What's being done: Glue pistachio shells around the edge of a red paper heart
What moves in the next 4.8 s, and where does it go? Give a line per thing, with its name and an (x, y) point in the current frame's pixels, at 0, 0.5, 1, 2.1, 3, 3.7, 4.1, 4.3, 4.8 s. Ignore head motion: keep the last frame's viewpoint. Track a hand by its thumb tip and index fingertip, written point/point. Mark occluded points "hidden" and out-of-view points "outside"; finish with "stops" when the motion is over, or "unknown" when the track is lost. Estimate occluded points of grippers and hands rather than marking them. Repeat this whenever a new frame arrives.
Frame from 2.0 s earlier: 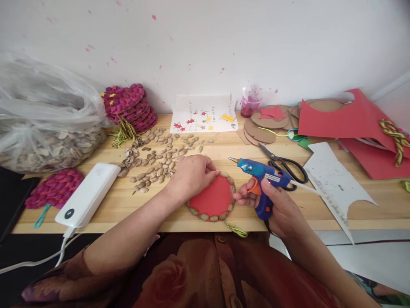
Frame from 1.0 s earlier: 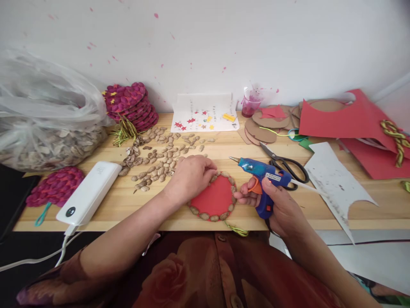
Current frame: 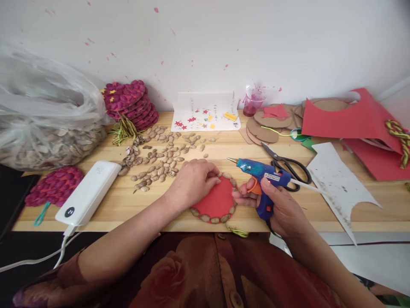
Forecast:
blue hot glue gun: (264, 175) (264, 176) (264, 175) (266, 176) (274, 182) (279, 214) (276, 216) stops
pistachio shell: hidden hidden hidden hidden (213, 171) (217, 184) (216, 186) (217, 187) (217, 191)
left hand: (216, 179)/(218, 177) (213, 176)/(215, 174) (216, 171)/(217, 173) (217, 173)/(216, 175) (218, 173)/(210, 174) (220, 187)/(215, 183) (217, 192)/(214, 186) (217, 191)/(214, 186) (218, 194)/(214, 188)
right hand: (261, 178)/(251, 187) (262, 178)/(251, 186) (262, 178)/(252, 187) (262, 178)/(253, 188) (269, 187)/(256, 194) (267, 222)/(254, 227) (265, 224)/(250, 224) (264, 224)/(250, 224) (260, 224)/(249, 226)

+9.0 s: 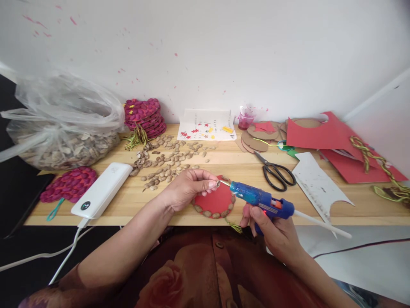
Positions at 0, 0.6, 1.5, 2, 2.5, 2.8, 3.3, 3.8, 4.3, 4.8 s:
blue hot glue gun: (262, 201) (261, 200) (258, 203) (258, 204) (259, 204) (259, 204) (258, 201) (262, 176) (254, 175) (254, 174)
left hand: (221, 184)/(216, 183) (220, 185)/(215, 184) (218, 180)/(214, 179) (219, 180)/(215, 179) (219, 181)/(215, 180) (219, 180)/(215, 180) (217, 177)/(213, 177) stops
right hand: (252, 209)/(244, 218) (251, 208)/(244, 219) (248, 211)/(245, 222) (249, 212)/(246, 223) (249, 211)/(246, 223) (248, 211)/(246, 224) (250, 205)/(244, 212) (263, 173)/(250, 184) (258, 171)/(244, 184) (257, 171)/(243, 184)

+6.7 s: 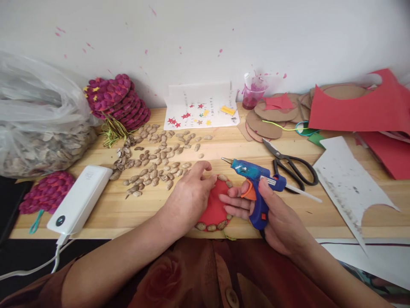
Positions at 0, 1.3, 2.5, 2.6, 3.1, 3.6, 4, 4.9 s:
blue hot glue gun: (258, 179) (259, 216) (243, 236) (246, 243) (255, 239) (259, 234) (248, 248) (240, 231)
left hand: (208, 182)/(214, 184) (208, 183)/(216, 177) (212, 181)/(217, 183) (212, 182)/(218, 182) (161, 185)/(167, 168) (41, 210)/(55, 193) (6, 222)/(29, 242) (162, 179)/(167, 179)
right hand: (259, 176)/(243, 191) (260, 176)/(243, 193) (261, 178)/(245, 195) (262, 179)/(247, 195) (268, 179)/(251, 195) (268, 178)/(251, 193) (268, 188)/(252, 194) (265, 194)/(252, 196)

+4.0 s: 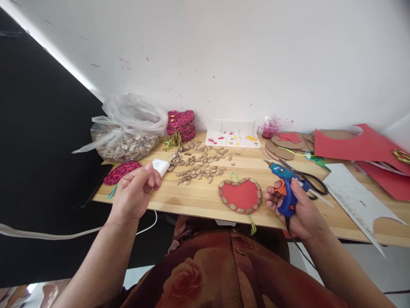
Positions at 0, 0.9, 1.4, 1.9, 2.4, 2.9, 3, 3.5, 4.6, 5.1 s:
blue hot glue gun: (286, 181) (282, 174) (293, 178) (372, 207) (361, 198) (359, 198) (358, 205) stops
black scissors: (307, 180) (307, 180) (307, 180) (307, 180) (307, 180) (307, 180) (307, 180) (303, 173) (248, 196) (245, 195)
pistachio shell: hidden hidden (215, 175) (205, 182) (202, 194) (213, 198) (217, 197) (217, 188) (235, 217) (232, 207)
left hand: (154, 166)/(152, 183) (207, 174)/(210, 175) (214, 178)/(213, 173) (206, 185)/(203, 180) (201, 197)/(199, 187) (215, 202)/(212, 192) (217, 201)/(215, 191) (214, 193)/(217, 183) (235, 216)/(235, 205) (231, 214)/(231, 201)
right hand: (290, 178)/(278, 186) (289, 179)/(278, 188) (302, 186)/(279, 193) (358, 220)/(355, 198) (365, 209)/(367, 192) (365, 206)/(364, 192) (340, 196)/(337, 184) (307, 184)/(306, 176) (233, 219)/(235, 213) (231, 213)/(241, 210)

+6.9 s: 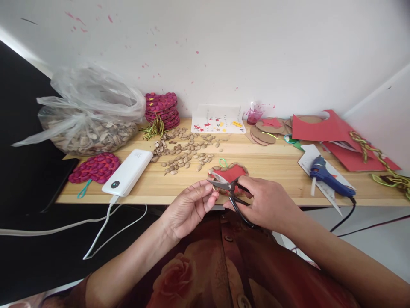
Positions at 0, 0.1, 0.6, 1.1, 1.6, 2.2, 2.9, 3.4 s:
black scissors: (233, 190) (233, 190) (231, 190) (231, 188) (231, 189) (224, 187) (215, 186) (217, 187)
pistachio shell: (214, 188) (214, 188) (212, 187) (211, 184) (210, 184) (200, 181) (190, 185) (189, 187)
left hand: (213, 188)/(213, 185) (213, 188)/(213, 185) (212, 187)/(211, 183) (217, 188)/(212, 184) (216, 189)/(210, 185) (204, 185)/(199, 180) (194, 191)/(194, 182) (191, 194)/(193, 186)
right hand: (230, 199)/(243, 196) (230, 200)/(243, 196) (226, 200)/(245, 197) (226, 197)/(240, 193) (222, 202)/(240, 195) (216, 194)/(233, 192) (210, 195)/(216, 185) (212, 196)/(228, 189)

